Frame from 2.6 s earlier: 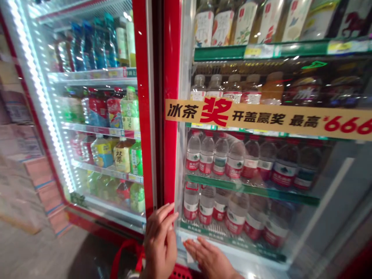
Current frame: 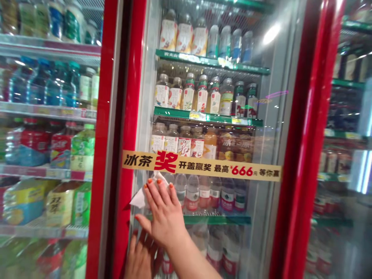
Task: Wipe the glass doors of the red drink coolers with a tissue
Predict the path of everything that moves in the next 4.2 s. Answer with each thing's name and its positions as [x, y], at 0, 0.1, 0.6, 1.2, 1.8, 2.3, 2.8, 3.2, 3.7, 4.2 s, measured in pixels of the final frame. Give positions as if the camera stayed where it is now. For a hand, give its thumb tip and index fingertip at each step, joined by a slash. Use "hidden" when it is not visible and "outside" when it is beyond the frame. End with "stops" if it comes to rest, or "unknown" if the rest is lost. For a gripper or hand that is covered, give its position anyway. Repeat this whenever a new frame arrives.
white tissue: [148, 193] [175, 188] [175, 180] [198, 172] [212, 241] outside [165, 270] [186, 185] outside [193, 256]
left hand: [159, 246]/[163, 230] [161, 245]/[164, 229] [157, 213]/[160, 200] [169, 172]/[165, 150] [165, 170]/[166, 150] [165, 171]/[166, 152] [165, 171]/[166, 152] [166, 172]/[165, 152] [166, 173]/[165, 152] [163, 208]/[167, 191]
right hand: [142, 212]/[151, 184] [167, 205]/[176, 182] [175, 194]/[178, 170] [198, 181]/[199, 163] [206, 256]/[202, 238] outside [171, 278]/[163, 263] [170, 206]/[180, 183] outside [191, 275]/[188, 254]

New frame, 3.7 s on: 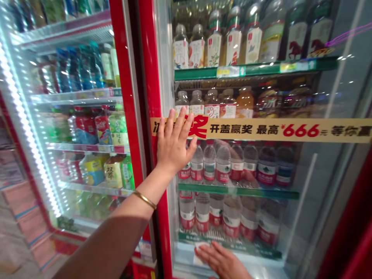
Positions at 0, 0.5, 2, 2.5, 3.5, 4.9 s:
white tissue: [201, 254] [229, 221] [289, 155] [279, 148] [214, 165] hidden
left hand: [195, 140]/[192, 114] [195, 175]/[198, 156] [203, 203]/[202, 187] [204, 203]/[202, 188] [225, 178]/[211, 157] unknown
right hand: [205, 257]/[193, 243] [228, 236]/[224, 218] [252, 174]/[273, 154] [245, 169]/[261, 147] [287, 191]/[292, 173] [286, 192]/[291, 175]

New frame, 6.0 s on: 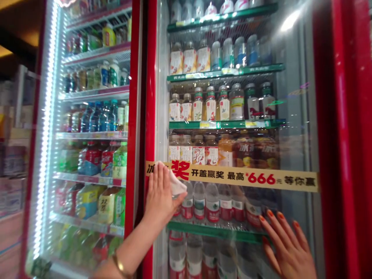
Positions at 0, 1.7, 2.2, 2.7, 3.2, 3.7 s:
white tissue: [173, 184] [169, 268] [161, 249] [158, 266] [164, 253] [167, 215]
left hand: [189, 200]/[171, 174] outside/[171, 273] [161, 276]/[166, 253] outside/[165, 257] [173, 263]/[169, 239] [179, 224]/[162, 204]
right hand: [267, 239]/[263, 221] [266, 254]/[267, 227] unknown

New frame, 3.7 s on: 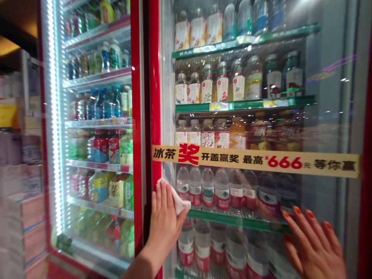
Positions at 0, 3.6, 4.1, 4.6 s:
white tissue: [174, 199] outside outside [281, 204]
left hand: [187, 209]/[169, 188] outside outside [194, 189]/[192, 173]

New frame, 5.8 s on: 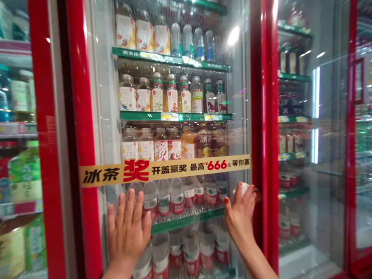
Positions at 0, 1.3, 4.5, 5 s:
white tissue: [245, 192] [226, 268] hidden hidden
left hand: [147, 212]/[140, 196] [148, 214]/[142, 198] [150, 220]/[146, 195] [150, 219]/[142, 198]
right hand: [220, 203]/[236, 189] outside/[209, 264] unknown

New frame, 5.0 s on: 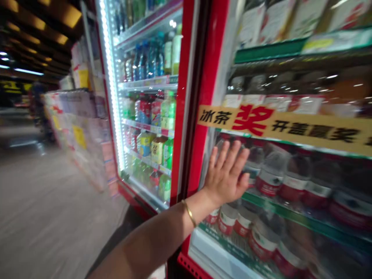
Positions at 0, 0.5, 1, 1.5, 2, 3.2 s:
white tissue: hidden hidden outside hidden outside [280, 229]
left hand: [247, 174]/[246, 149] [242, 168]/[252, 148] [245, 169]/[249, 147] [247, 169]/[250, 147] [246, 169]/[250, 147] [242, 172]/[245, 149]

